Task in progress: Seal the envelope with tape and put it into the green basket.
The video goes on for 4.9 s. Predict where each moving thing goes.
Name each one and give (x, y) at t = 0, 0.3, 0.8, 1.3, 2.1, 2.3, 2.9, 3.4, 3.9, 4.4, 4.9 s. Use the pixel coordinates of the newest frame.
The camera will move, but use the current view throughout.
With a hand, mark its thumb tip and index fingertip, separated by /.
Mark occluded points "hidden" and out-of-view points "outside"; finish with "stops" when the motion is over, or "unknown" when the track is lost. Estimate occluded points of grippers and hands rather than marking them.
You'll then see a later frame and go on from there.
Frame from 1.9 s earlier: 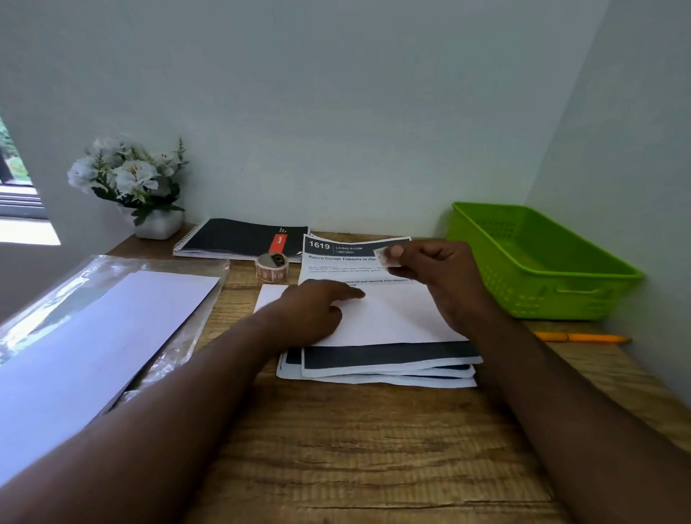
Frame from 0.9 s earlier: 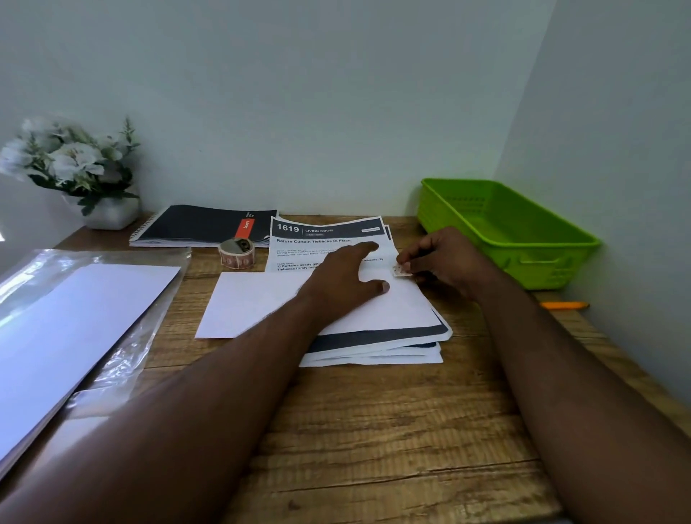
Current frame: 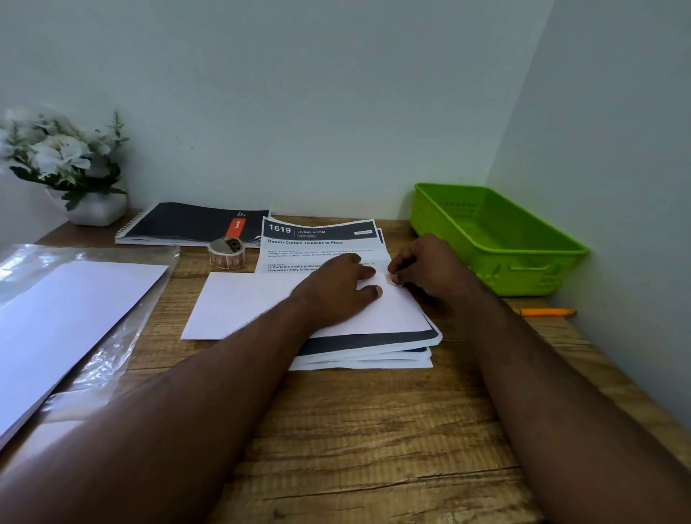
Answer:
small piece of patterned tape: (392, 278) (392, 278) (392, 280) (394, 279) (398, 280) (395, 280) (393, 280) (393, 280) (393, 280) (399, 249) (404, 135)
white envelope: (286, 303) (286, 303) (286, 303) (286, 303) (286, 303) (286, 303) (286, 303) (286, 303) (294, 305) (296, 292) (324, 216)
left hand: (379, 284)/(373, 263) (380, 285)/(375, 263) (378, 286)/(388, 264) (381, 284)/(398, 275) (375, 286)/(394, 272) (376, 284)/(392, 266) (379, 284)/(386, 263) (384, 288)/(380, 279) (386, 287)/(356, 264) (373, 257)/(361, 236) (363, 147)/(361, 144)
right hand: (390, 281)/(389, 273) (391, 280)/(389, 272) (393, 280)/(389, 273) (392, 278)/(390, 267) (393, 264)/(401, 256) (390, 271)/(400, 247) (390, 270)/(396, 257) (395, 260)/(402, 248) (391, 289)/(384, 256) (402, 267)/(402, 236) (448, 195)/(445, 178)

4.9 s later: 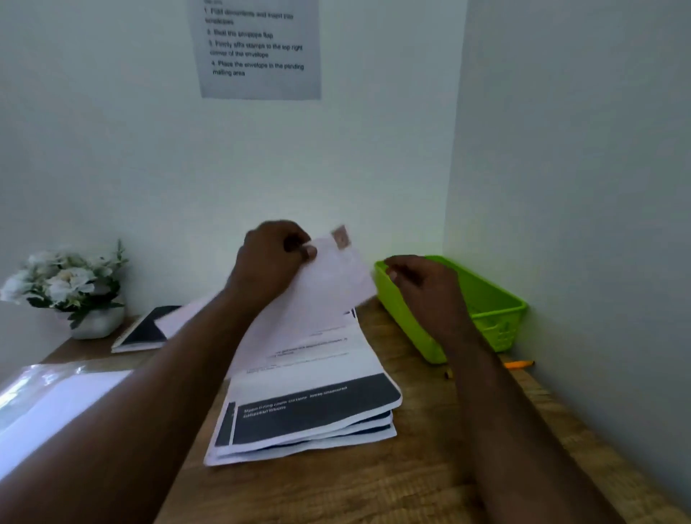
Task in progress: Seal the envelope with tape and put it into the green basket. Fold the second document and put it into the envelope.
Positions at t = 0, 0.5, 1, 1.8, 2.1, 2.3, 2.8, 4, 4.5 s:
small piece of patterned tape: (341, 237) (341, 162) (343, 167) (395, 214) (391, 226) (394, 233) (400, 251) hidden (395, 255)
white envelope: (286, 308) (381, 249) (395, 229) (433, 263) (434, 272) (438, 283) (442, 285) (433, 284) (433, 284)
left hand: (312, 249)/(310, 247) (347, 183)/(338, 182) (349, 192)/(345, 184) (399, 236)/(410, 227) (397, 247)/(401, 243) unknown
right hand: (390, 276)/(385, 262) (421, 318)/(422, 299) (486, 270)/(478, 257) (475, 290)/(475, 281) (477, 292)/(476, 296) (476, 291)/(474, 283) (475, 289)/(476, 278) (454, 277)/(458, 263) (313, 370)/(316, 362)

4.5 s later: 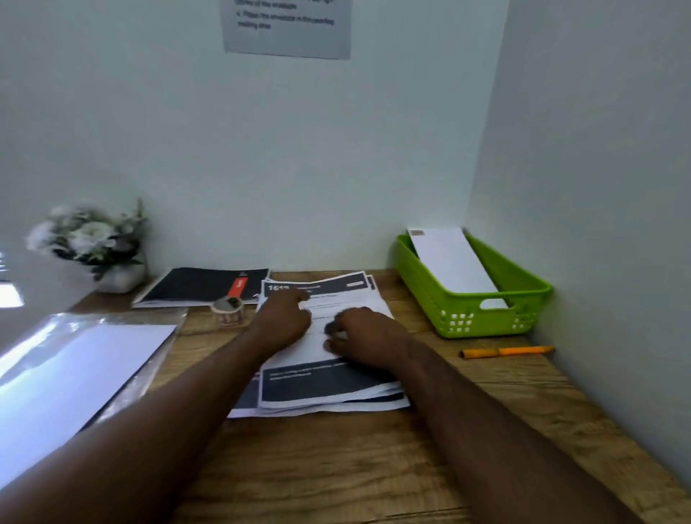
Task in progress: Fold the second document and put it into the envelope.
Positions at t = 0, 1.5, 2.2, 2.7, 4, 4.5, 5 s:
printed document numbered 1619: (318, 335) (318, 367) (320, 378) (323, 381) (326, 377) (322, 377) (319, 376)
left hand: (306, 311)/(309, 295) (257, 318)/(255, 289) (240, 319)/(280, 327) (314, 323)/(317, 319) (283, 310)/(279, 313) (316, 333)/(306, 321) (308, 309)/(313, 306)
right hand: (325, 339)/(328, 332) (368, 318)/(374, 284) (365, 310)/(345, 313) (347, 337)/(319, 318) (361, 326)/(373, 334) (335, 344)/(335, 313) (346, 327)/(348, 314)

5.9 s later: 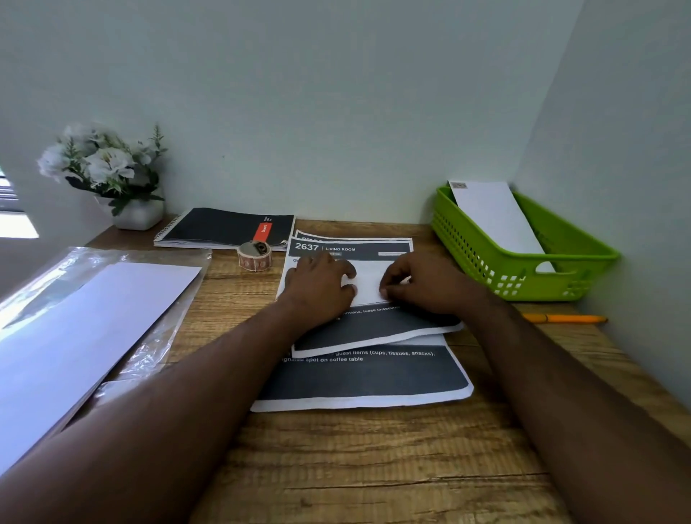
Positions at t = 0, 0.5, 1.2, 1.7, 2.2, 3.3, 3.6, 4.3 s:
printed document numbered 1619: (369, 306) (365, 312) (371, 304) (358, 302) (362, 303) (372, 276) (370, 290) (361, 291)
left hand: (352, 283)/(353, 270) (354, 283)/(349, 260) (356, 286)/(354, 263) (331, 289)/(338, 271) (344, 293)/(323, 269) (342, 250)/(362, 244) (349, 287)/(358, 297) (355, 279)/(360, 269)
right hand: (383, 290)/(380, 291) (361, 288)/(359, 267) (378, 284)/(395, 262) (368, 286)/(367, 259) (382, 296)/(361, 271) (389, 252)/(391, 250) (386, 306)/(382, 301) (369, 279)/(363, 275)

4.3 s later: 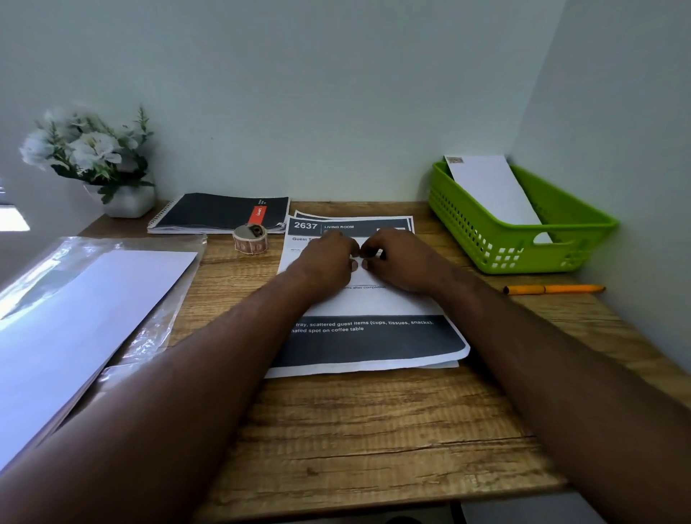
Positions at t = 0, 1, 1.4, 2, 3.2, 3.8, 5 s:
printed document numbered 1619: (360, 270) (354, 265) (362, 267) (366, 261) (351, 268) (345, 277) (347, 275)
left hand: (353, 258)/(357, 248) (312, 243)/(297, 231) (346, 267)/(344, 237) (342, 243)/(347, 249) (328, 259)/(302, 251) (281, 261)/(288, 258) (287, 257)/(294, 249)
right hand: (366, 257)/(360, 254) (401, 251)/(399, 253) (385, 274)/(382, 247) (398, 262)/(388, 258) (394, 248)/(399, 259) (395, 254)/(392, 245) (409, 258)/(402, 256)

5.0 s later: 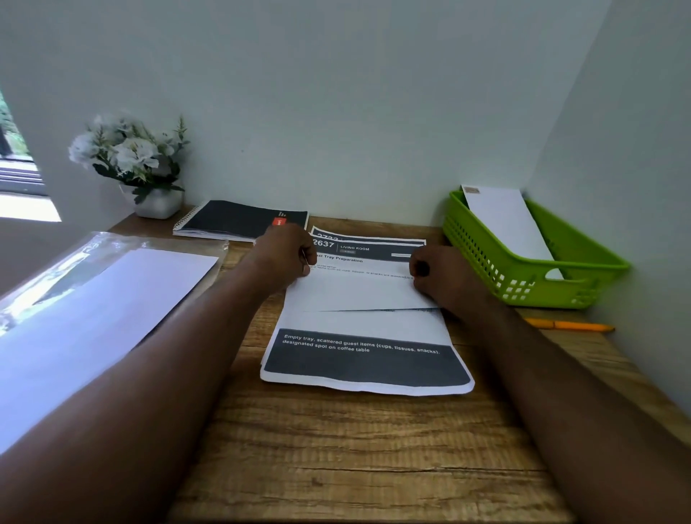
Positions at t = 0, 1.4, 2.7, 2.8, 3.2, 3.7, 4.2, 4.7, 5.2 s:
printed document numbered 1619: (362, 293) (334, 305) stops
white envelope: (89, 324) (89, 324) (318, 146) (325, 153) (324, 217) (339, 233) (299, 219) stops
left hand: (304, 269)/(311, 262) (286, 258)/(281, 223) outside (285, 11)/(284, 49) (311, 225)/(302, 207) (329, 230)/(312, 210) (251, 177)/(320, 195) (280, 182)/(317, 203) (280, 177)/(318, 202)
right hand: (421, 281)/(414, 279) (353, 295)/(348, 261) (337, 278)/(330, 228) (360, 256)/(360, 208) (355, 283)/(360, 223) (376, 250)/(384, 219) (365, 270)/(354, 244) (354, 261)/(364, 234) (334, 302)/(322, 259)

